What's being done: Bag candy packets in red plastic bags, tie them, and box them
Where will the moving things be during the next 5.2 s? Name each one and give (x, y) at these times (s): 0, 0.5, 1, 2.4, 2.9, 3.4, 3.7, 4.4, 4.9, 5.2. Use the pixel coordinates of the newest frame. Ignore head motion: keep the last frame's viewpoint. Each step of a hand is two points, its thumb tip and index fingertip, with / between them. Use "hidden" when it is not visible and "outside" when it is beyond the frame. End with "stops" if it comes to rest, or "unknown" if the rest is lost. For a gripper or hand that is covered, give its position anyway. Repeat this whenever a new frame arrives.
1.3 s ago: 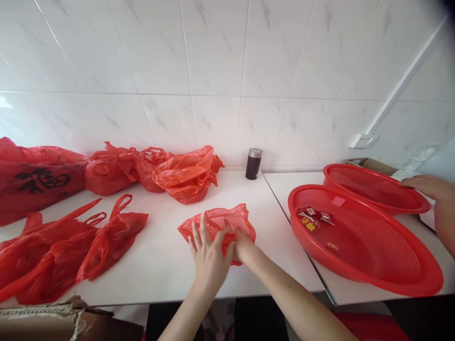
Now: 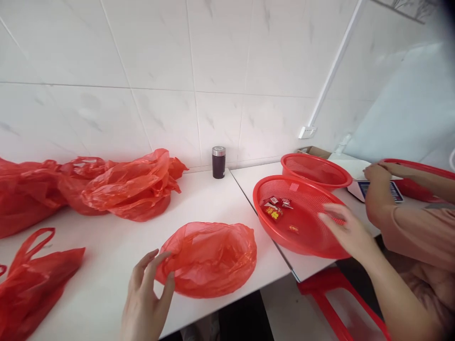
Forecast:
red plastic candy bag: (209, 259) (209, 259) (216, 256) (202, 263) (161, 258) (159, 230) (162, 238) (122, 266) (161, 262) (163, 268)
bunch of red and yellow candy packets: (276, 206) (267, 206) (252, 197) (201, 253) (171, 287) (164, 256) (163, 269) hidden hidden hidden
left hand: (172, 273)/(168, 254) (181, 270)/(181, 252) (180, 263)/(179, 251) (168, 267)/(170, 285) (87, 229)/(80, 249) (74, 197)/(80, 208) (93, 188)/(115, 187) (143, 215)/(149, 225) (144, 221)/(163, 201) (138, 251)/(154, 230)
right hand: (319, 214)/(320, 205) (275, 205)/(273, 191) (246, 204)/(241, 197) (220, 235)/(216, 226) (226, 199)/(222, 204) (223, 167)/(217, 170) (206, 167)/(201, 165) (141, 212)/(143, 214) (153, 207)/(153, 215) (181, 204)/(194, 214)

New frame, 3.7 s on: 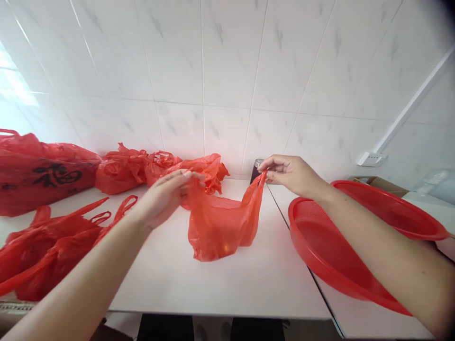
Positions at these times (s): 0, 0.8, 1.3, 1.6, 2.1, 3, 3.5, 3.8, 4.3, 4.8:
red plastic candy bag: (222, 223) (199, 232) (215, 242) (212, 248) (209, 247) (219, 233) (219, 237) (224, 236) (192, 238) (129, 251)
left hand: (192, 173)/(200, 175) (215, 200)/(215, 209) (206, 206)/(221, 195) (198, 228)/(209, 216) (190, 230)/(196, 234) (201, 221)/(204, 220) (189, 228)/(194, 233) (217, 216)/(218, 208) (191, 224)/(190, 223) (129, 236)/(128, 227)
right hand: (265, 174)/(260, 172) (221, 197)/(219, 199) (219, 197)/(214, 203) (234, 201)/(241, 213) (220, 216)/(224, 219) (236, 214)/(235, 215) (252, 210)/(251, 208) (251, 207)/(252, 207) (247, 209)/(250, 209) (244, 212)/(247, 211)

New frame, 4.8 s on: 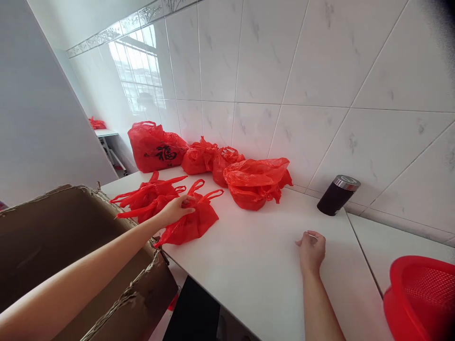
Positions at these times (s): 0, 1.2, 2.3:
red plastic candy bag: (192, 221) (195, 231) (195, 231)
small tied red bag: (186, 201) hidden (99, 230)
right hand: (305, 234)/(309, 234) (198, 255)/(195, 242) unknown

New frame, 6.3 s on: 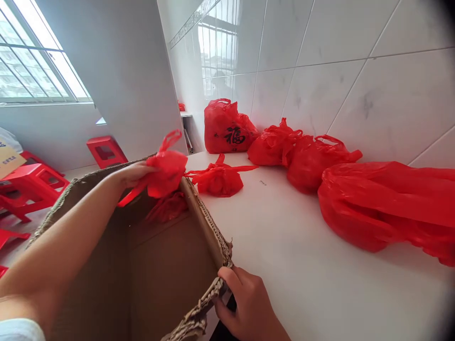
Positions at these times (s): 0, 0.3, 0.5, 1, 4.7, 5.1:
small tied red bag: (166, 173) (169, 185) (170, 191) (176, 210) hidden hidden
small tied red bag: (217, 168) (217, 168) (217, 168) (217, 168) hidden (178, 230)

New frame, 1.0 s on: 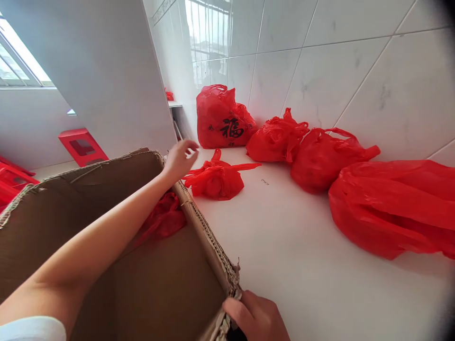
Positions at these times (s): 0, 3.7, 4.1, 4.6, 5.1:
small tied red bag: (213, 166) hidden (170, 237) hidden hidden
round open red plastic bag: (370, 232) (370, 232) (370, 232) (370, 232) (389, 224)
right hand: (223, 333)/(223, 310) (235, 332)/(223, 308) (233, 332)/(222, 308) (217, 340)/(220, 294) (420, 259)/(425, 245)

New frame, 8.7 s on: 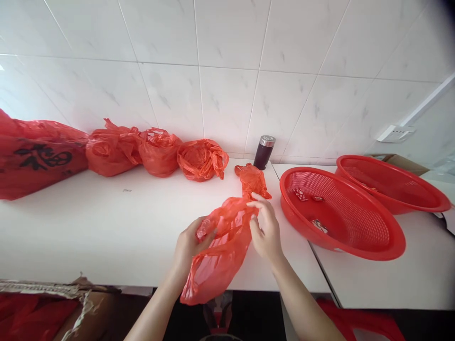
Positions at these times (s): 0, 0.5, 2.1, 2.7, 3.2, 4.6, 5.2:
thin translucent red plastic bag: (217, 248) (219, 238) hidden (236, 250) (238, 248) (234, 251) (230, 251)
bunch of red candy packets: (303, 195) (303, 195) (278, 202) (287, 197) (299, 203) (240, 247) (240, 247)
left hand: (217, 230)/(217, 223) (166, 211)/(172, 211) unknown
right hand: (252, 219)/(244, 210) (252, 259)/(248, 263) (285, 216)/(284, 190) (286, 205)/(288, 194) (298, 205)/(297, 198) (259, 224)/(250, 211) (288, 225)/(288, 210)

